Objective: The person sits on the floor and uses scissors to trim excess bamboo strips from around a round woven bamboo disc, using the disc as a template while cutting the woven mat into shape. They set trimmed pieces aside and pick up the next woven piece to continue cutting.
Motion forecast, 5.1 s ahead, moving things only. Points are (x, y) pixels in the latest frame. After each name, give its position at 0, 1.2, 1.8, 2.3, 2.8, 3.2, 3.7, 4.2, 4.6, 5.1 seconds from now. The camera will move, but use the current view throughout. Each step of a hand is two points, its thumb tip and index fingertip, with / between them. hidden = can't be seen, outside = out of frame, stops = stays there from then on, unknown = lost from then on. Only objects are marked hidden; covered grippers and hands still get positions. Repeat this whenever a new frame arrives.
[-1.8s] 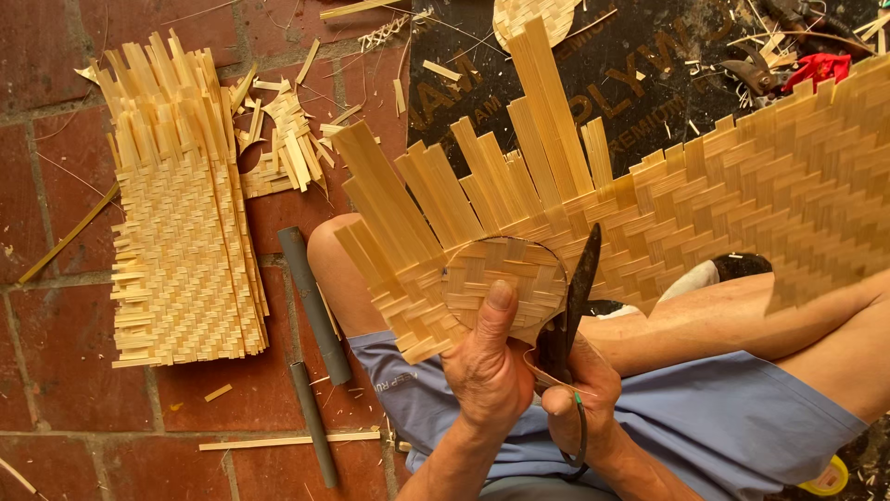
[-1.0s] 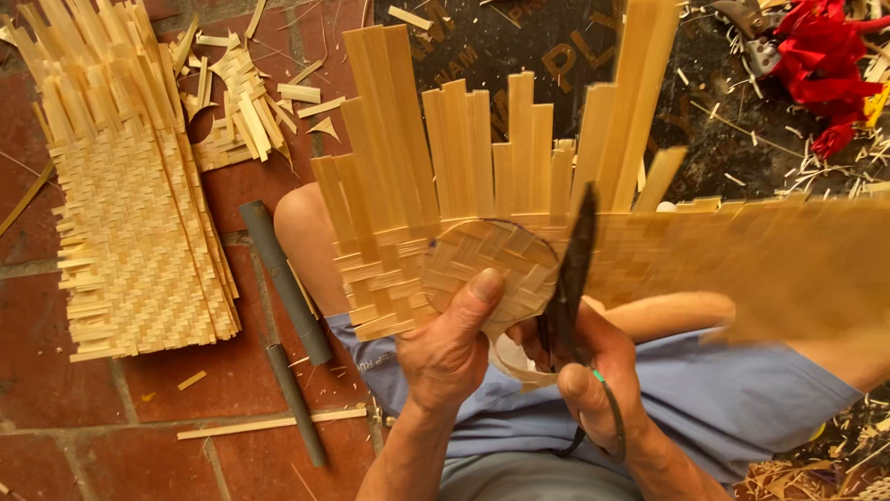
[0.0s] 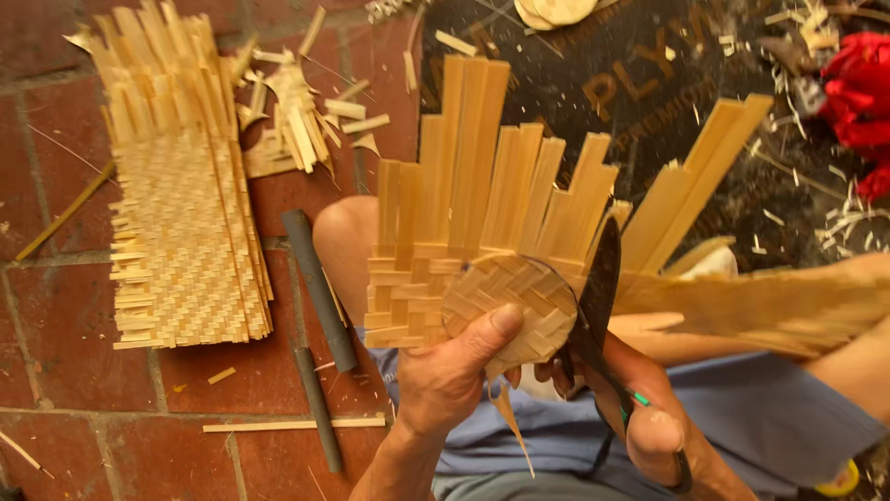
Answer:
large black scissors: (591, 341) (599, 316) (628, 328) (639, 324) (640, 317) (627, 324) (628, 315) (618, 321) (712, 271) (684, 230)
round woven template disc: (509, 306) (497, 309) (516, 333) (519, 345) (515, 350) (525, 355) (519, 358) (502, 351) (482, 283) (542, 262)
woven bamboo mat with fringed ends: (654, 289) (617, 264) (613, 267) (591, 250) (583, 256) (594, 258) (612, 254) (644, 236) (655, 218) (655, 218)
fringed woven bamboo offcut: hidden hidden hidden hidden hidden hidden hidden hidden (480, 174) (571, 158)
left hand: (509, 309)/(520, 288) (491, 317)/(495, 283) (513, 338)/(516, 305) (518, 353)/(521, 290) (514, 360)/(524, 290) (522, 369)/(540, 318) (524, 368)/(543, 310) (504, 354)/(523, 294) (479, 288)/(481, 224) (454, 278)/(516, 262)
right hand: (687, 426)/(545, 339) (655, 390)/(568, 296) (652, 388)/(590, 291) (655, 382)/(599, 288) (646, 380)/(589, 278) (637, 377)/(564, 292) (621, 366)/(591, 302) (647, 377)/(589, 310) (625, 328)/(627, 290) (588, 270)/(614, 232)

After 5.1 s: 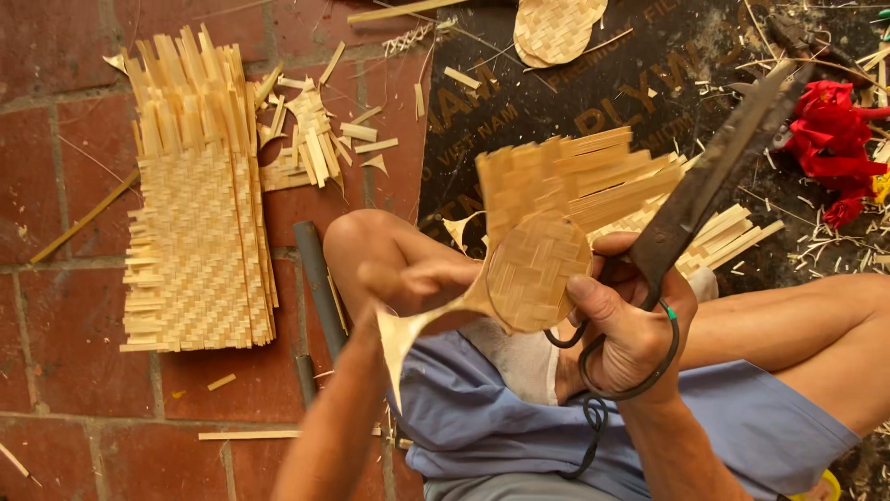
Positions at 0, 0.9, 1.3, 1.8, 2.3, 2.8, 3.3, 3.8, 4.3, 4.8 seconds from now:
large black scissors: (665, 244) (554, 312) (526, 310) (556, 318) (557, 323) (555, 316) (553, 331) (560, 330) (562, 332) (572, 329)
round woven template disc: (537, 271) (401, 231) (439, 274) (478, 289) (478, 294) (472, 294) (462, 298) (478, 307) (484, 315) (495, 312)
fringed woven bamboo offcut: (563, 178) (445, 166) (500, 218) (556, 246) (564, 259) (563, 258) (552, 267) (565, 280) (571, 291) (581, 285)
curved pointed bamboo scrap: (399, 338) (278, 246) (294, 255) (348, 230) (362, 225) (360, 206) (367, 191) (405, 193) (421, 192) (435, 180)
left hand: (454, 286)/(513, 276) (407, 238)/(400, 219) (448, 282)/(456, 262) (483, 300)/(496, 282) (486, 305)/(498, 292) (477, 304)/(487, 291) (470, 308)/(481, 292) (481, 318)/(493, 309) (488, 326)/(497, 320) (498, 325)/(508, 318)
right hand: (578, 280)/(602, 245) (557, 349)/(526, 293) (551, 355)/(501, 299) (573, 363)/(521, 318) (581, 366)/(534, 325) (562, 352)/(533, 321) (619, 378)/(523, 324) (615, 379)/(535, 331) (608, 384)/(545, 344) (589, 379)/(555, 354)

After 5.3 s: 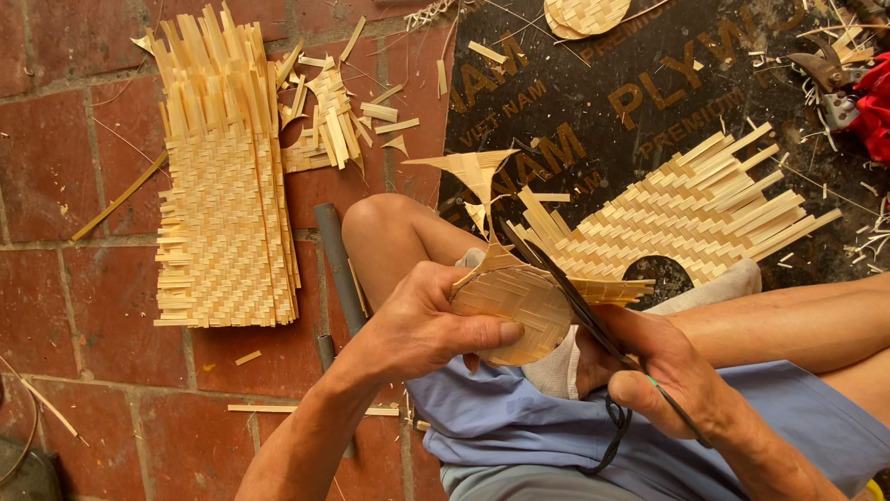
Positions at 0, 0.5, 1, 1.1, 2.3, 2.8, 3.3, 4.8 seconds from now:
large black scissors: (595, 327) (613, 329) (611, 324) (609, 326) (594, 298) (592, 293) (617, 313) (608, 259)
round woven template disc: (510, 315) (519, 325) (525, 330) (529, 331) (523, 275) (521, 288) (523, 308) (534, 297)
round woven bamboo disc: hidden hidden hidden hidden (526, 267) (515, 282) (519, 301) (529, 292)
fringed woven bamboo offcut: (605, 291) (600, 288) (570, 273) (572, 271) (541, 244) stops
curved pointed bamboo scrap: (473, 168) (508, 174) (549, 183) (551, 185) hidden hidden hidden (566, 158)
left hand: (514, 331)/(530, 304) (516, 344)/(529, 324) (527, 348)/(538, 322) (533, 353)/(543, 332) (524, 276)/(532, 253) (524, 288)/(534, 261) (528, 311)/(535, 281) (520, 290)/(529, 284)
right hand: (628, 388)/(580, 318) (636, 378)/(583, 305) (616, 371)/(578, 307) (641, 374)/(584, 306) (602, 351)/(572, 297) (601, 342)/(575, 299) (603, 348)/(585, 287) (578, 294)/(577, 252)

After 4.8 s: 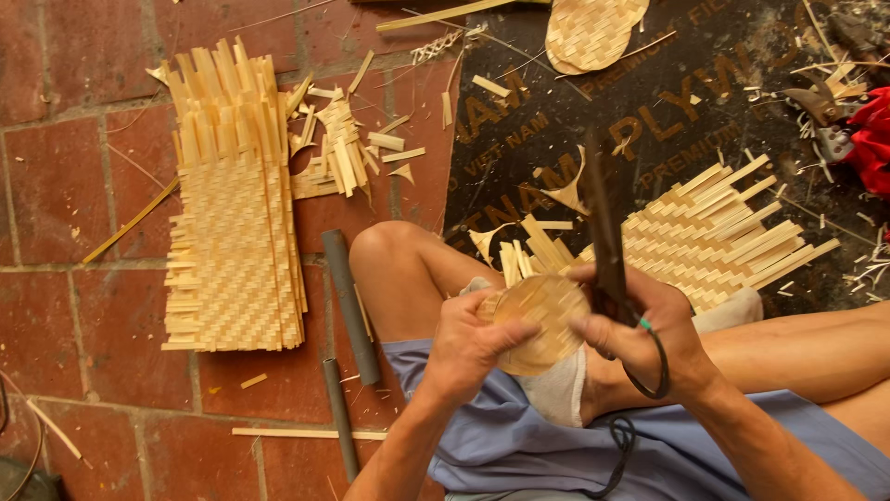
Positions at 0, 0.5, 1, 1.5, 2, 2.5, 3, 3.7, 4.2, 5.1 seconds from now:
large black scissors: (612, 285) (784, 281) (764, 272) (795, 271) (794, 267) outside outside (834, 298) (531, 312) (571, 324)
round woven template disc: (540, 323) (691, 284) (679, 271) (705, 257) (707, 247) (829, 242) (844, 256) (715, 315) (511, 362) (528, 368)
woven bamboo mat with fringed ends: (688, 244) (688, 244) (688, 244) (688, 244) (688, 244) (688, 244) (707, 240) (627, 234) (458, 326) (429, 317)
round woven bamboo disc: (534, 320) (575, 85) (584, 29) (584, 29) (584, 29) (584, 29) (584, 29) hidden hidden hidden
fringed woven bamboo offcut: (517, 264) (517, 264) (517, 264) (478, 276) (351, 156) stops
curved pointed bamboo scrap: (567, 191) (567, 191) (567, 191) (567, 191) (434, 194) (409, 204) stops
left hand: (525, 316)/(534, 310) (545, 62)/(578, 70) (564, 255)/(547, 191) (490, 256)/(464, 244) (558, 227)/(583, 180) (573, 242)/(579, 195) (615, 200)/(597, 210) (590, 225)/(636, 214) (420, 353)/(476, 340) (471, 375)/(528, 363)
right hand: (583, 320)/(581, 278) (726, 303)/(736, 278) (717, 287)/(723, 264) (741, 279)/(751, 256) (741, 272)/(754, 251) (846, 281)/(876, 263) (857, 292)/(883, 279) (747, 319)/(761, 275) (537, 349)/(527, 316) (559, 358)/(556, 315)

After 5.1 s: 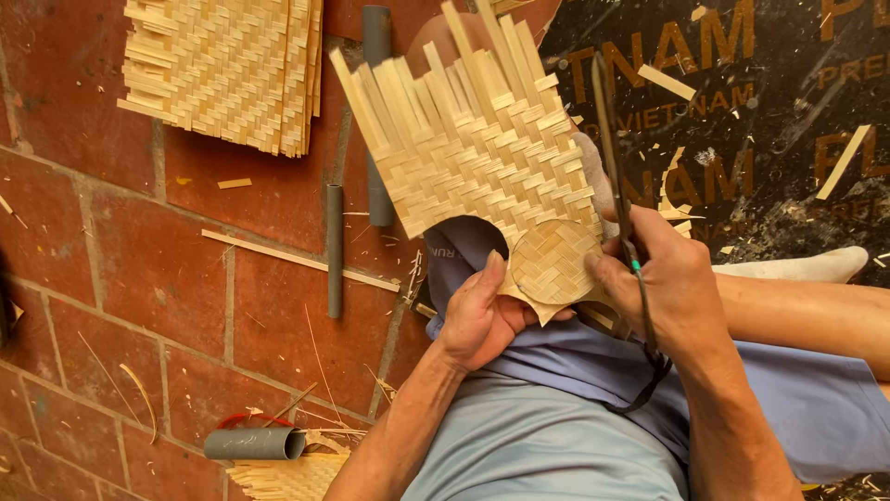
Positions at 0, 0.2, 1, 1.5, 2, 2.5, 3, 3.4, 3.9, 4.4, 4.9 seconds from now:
large black scissors: (623, 230) (608, 221) (603, 224) (593, 226) (588, 232) (589, 234) (586, 234) (580, 231) (841, 355) (700, 310) (676, 312)
round woven template disc: (555, 262) (554, 259) (549, 263) (544, 268) (538, 273) (541, 277) (539, 278) (538, 276) (531, 241) (673, 220) (669, 236)
woven bamboo mat with fringed ends: (489, 167) (482, 163) (476, 167) (467, 173) (462, 177) (457, 183) (455, 183) (457, 181) (420, 174) (548, 135) (540, 127)
left hand: (492, 251)/(554, 257) (518, 264)/(552, 265) (523, 286)/(543, 268) (545, 259)/(563, 247) (489, 222)/(536, 235) (511, 246)/(536, 273) (506, 251)/(532, 277) (523, 264)/(547, 265) (529, 242)/(540, 219) (669, 223)/(683, 192) (674, 243)/(687, 219)
right hand: (596, 262)/(608, 216) (592, 254)/(606, 195) (572, 257)/(610, 194) (568, 263)/(596, 209) (565, 266)/(590, 210) (567, 271)/(592, 213) (565, 272)/(592, 215) (562, 273)/(589, 215) (747, 337)/(796, 303) (678, 363)/(681, 256) (671, 359)/(657, 281)

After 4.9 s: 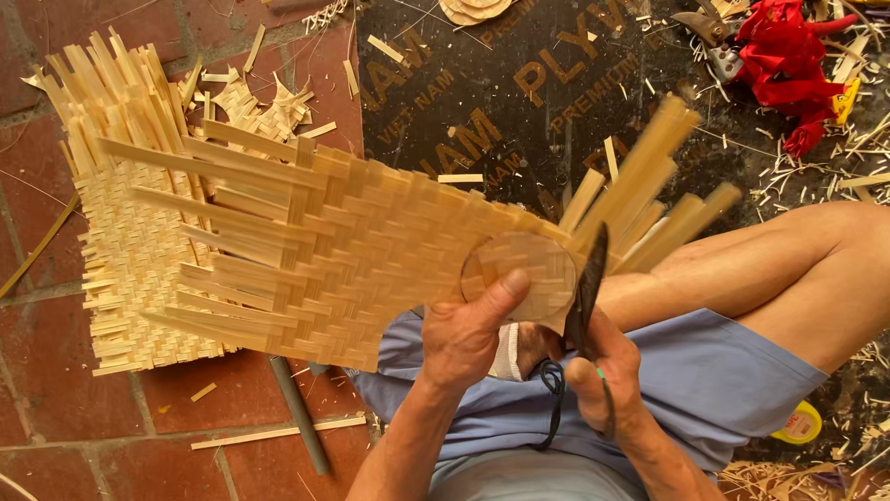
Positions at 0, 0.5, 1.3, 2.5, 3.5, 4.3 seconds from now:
round woven template disc: (517, 277) (504, 293) (498, 294) (500, 305) (507, 328) (501, 344)
woven bamboo mat with fringed ends: (375, 250) (343, 250) (347, 221) (361, 214) (387, 214) (455, 197)
left hand: (520, 282)/(526, 257) (503, 301)/(512, 277) (492, 299)/(504, 273) (498, 309)/(510, 281) (503, 329)/(517, 297) (503, 345)/(522, 318)
right hand: (584, 372)/(562, 306) (577, 375)/(545, 316) (561, 371)/(553, 349) (582, 373)/(562, 337) (603, 370)/(574, 310) (588, 366)/(559, 328)

